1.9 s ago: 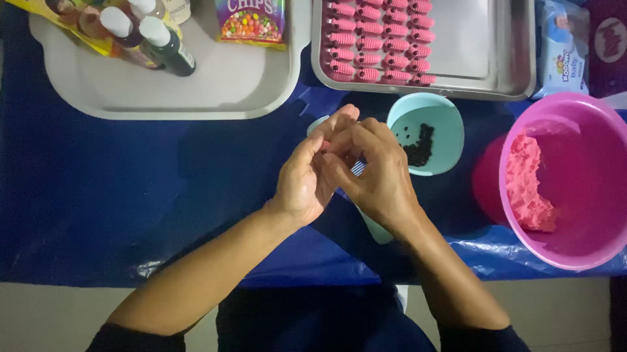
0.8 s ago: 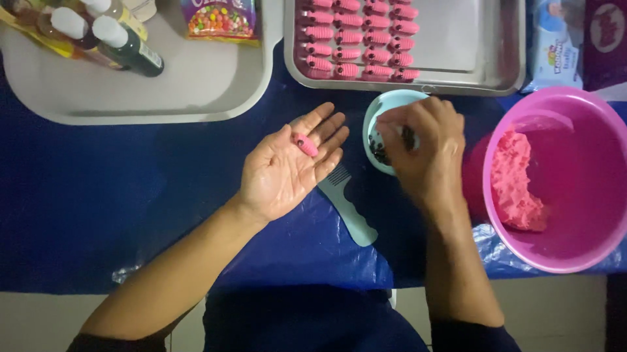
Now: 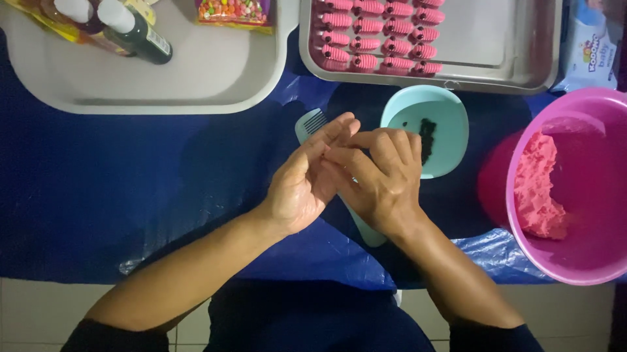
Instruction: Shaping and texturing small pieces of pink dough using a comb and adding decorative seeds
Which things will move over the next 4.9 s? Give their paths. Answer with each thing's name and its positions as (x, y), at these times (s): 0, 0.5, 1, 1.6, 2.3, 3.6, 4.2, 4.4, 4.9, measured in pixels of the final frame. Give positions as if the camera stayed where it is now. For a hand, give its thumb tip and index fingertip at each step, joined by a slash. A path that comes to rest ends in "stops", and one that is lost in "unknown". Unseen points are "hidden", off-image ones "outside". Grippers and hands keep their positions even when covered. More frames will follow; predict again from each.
ridged pink dough piece: (326, 151) (330, 156) (324, 153) (327, 160) (322, 158) (321, 155) (316, 149) stops
small black seed: hidden hidden hidden hidden hidden (333, 146) (313, 147) (314, 146) hidden
left hand: (322, 144)/(347, 120) (325, 145)/(353, 115) (318, 139)/(350, 113) (318, 141)/(358, 121) (318, 146)/(351, 115) (318, 138)/(351, 114) (308, 136)/(340, 109) (304, 134)/(337, 110) (298, 133)/(328, 97)
right hand: (329, 150)/(333, 155) (360, 141)/(355, 146) (413, 128)/(398, 120) (390, 124)/(397, 127) (421, 122)/(406, 115) (334, 153)/(346, 148) (315, 157)/(316, 144) (308, 159)/(319, 146) (316, 159)/(323, 141)

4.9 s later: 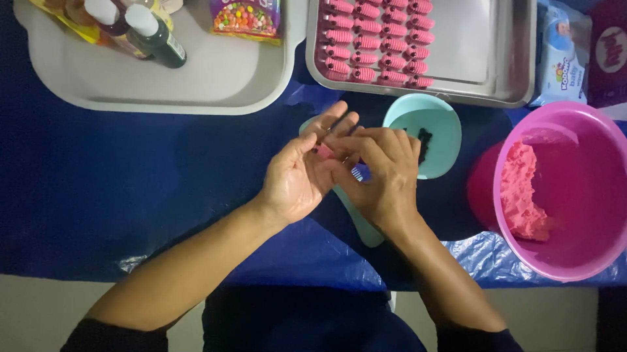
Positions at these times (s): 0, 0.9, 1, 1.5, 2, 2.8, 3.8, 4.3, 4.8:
ridged pink dough piece: (324, 151) (471, 63) (457, 76) (450, 87) (442, 88) stops
left hand: (312, 137)/(339, 106) (314, 136)/(351, 143) (305, 124)/(343, 134) (304, 115)/(343, 128) (329, 137)/(374, 143) outside (534, 230)/(539, 223) outside outside
right hand: (328, 161)/(336, 144) (470, 66)/(479, 60) (460, 74)/(465, 68) (448, 84)/(453, 77) (531, 49)/(532, 32) (551, 220)/(550, 219) (519, 206)/(533, 206) (593, 189)/(618, 180) (623, 205)/(619, 187)

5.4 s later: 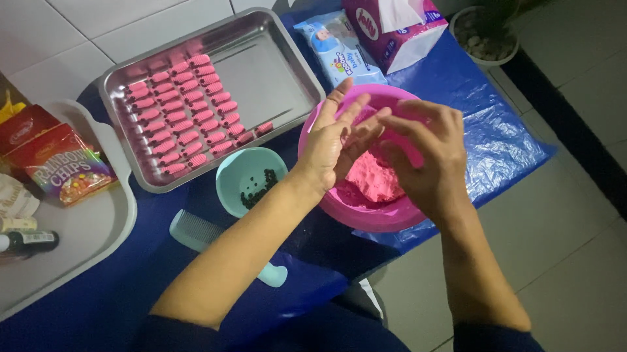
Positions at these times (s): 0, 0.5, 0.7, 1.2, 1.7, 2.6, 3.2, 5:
small pink dough piece: (340, 145) (336, 150) (327, 148) (319, 147) (305, 156) hidden hidden (121, 193)
left hand: (354, 125)/(349, 83) (322, 98)/(349, 83) (323, 98)/(339, 84) (281, 96)/(326, 75) (284, 110)/(320, 90) (294, 88)/(367, 54) (359, 106)/(410, 109) (53, 160)/(129, 107)
right hand: (381, 141)/(379, 123) (352, 160)/(350, 154) (388, 140)/(387, 126) (348, 154)/(352, 135) (309, 156)/(314, 147) (352, 205)/(359, 83) (360, 150)/(362, 49) (66, 196)/(53, 95)

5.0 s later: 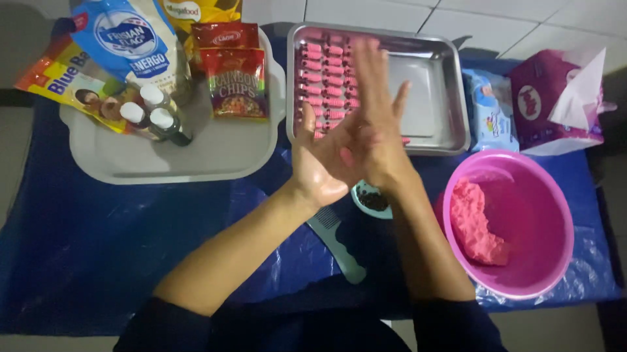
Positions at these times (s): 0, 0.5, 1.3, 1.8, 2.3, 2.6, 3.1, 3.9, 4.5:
small pink dough piece: (346, 155) (349, 164) (349, 164) (355, 162) (347, 161) (342, 160) (329, 160) (409, 188) (406, 198)
light blue comb: (329, 235) (329, 235) (329, 235) (329, 235) (329, 235) (329, 235) (329, 235) (325, 231) (312, 231)
left hand: (306, 97)/(381, 87) (314, 109)/(380, 103) (355, 163)/(371, 99) (340, 131)/(381, 107) (344, 140)/(357, 84) (307, 117)/(356, 81) (279, 116)/(341, 102) (291, 222)/(323, 196) (315, 212)/(320, 202)
right hand: (360, 148)/(348, 49) (361, 135)/(382, 44) (414, 124)/(434, 34) (360, 129)/(411, 36) (370, 130)/(364, 123) (372, 140)/(372, 76) (347, 133)/(359, 75) (394, 191)/(407, 180) (396, 200)/(398, 191)

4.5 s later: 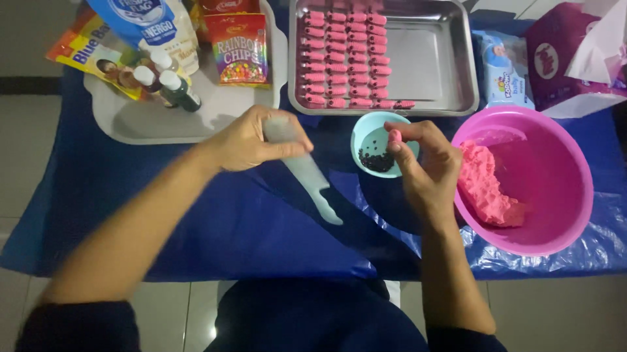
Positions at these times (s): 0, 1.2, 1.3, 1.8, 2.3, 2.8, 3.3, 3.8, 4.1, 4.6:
small pink dough piece: (395, 137) hidden hidden (291, 140) (291, 133) (306, 135) (291, 146) stops
light blue comb: (302, 166) (320, 153) (318, 154) (311, 159) (311, 155) (312, 177) (319, 181) stops
left hand: (308, 155)/(313, 146) (267, 144)/(288, 137) (264, 141)/(286, 133) (258, 135)/(294, 125) (250, 131)/(281, 122) (284, 141)/(281, 115) (279, 136)/(306, 118) (278, 133)/(305, 120) (279, 133)/(307, 123) (280, 134)/(307, 125)
right hand: (385, 138)/(388, 131) (249, 133)/(259, 86) (253, 128)/(267, 78) (265, 110)/(281, 58) (289, 145)/(293, 128) (306, 143)/(306, 130) (292, 153)/(293, 140) (373, 138)/(377, 133) (370, 147)/(372, 149) (377, 150)/(370, 154)

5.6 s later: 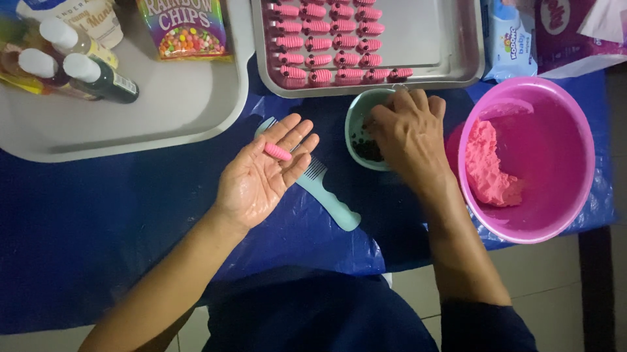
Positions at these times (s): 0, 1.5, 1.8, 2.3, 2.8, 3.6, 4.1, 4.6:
small pink dough piece: (277, 152) (279, 154) (280, 155) (280, 155) (282, 156) (288, 154) stops
small black seed: hidden hidden hidden (353, 147) hidden hidden (279, 155) (281, 158)
left hand: (263, 137)/(295, 117) (266, 143)/(297, 121) (267, 146)/(296, 121) (267, 147)/(296, 121) (271, 151)/(296, 124) (281, 149)/(297, 120) (270, 150)/(300, 119) (279, 152)/(302, 121)
right hand: (371, 125)/(377, 124) (368, 128)/(377, 130) (366, 127)/(377, 125) (349, 143)/(352, 138) (286, 169)/(290, 164) (380, 134)/(385, 131) (367, 139)/(375, 135) (373, 129)/(380, 125)

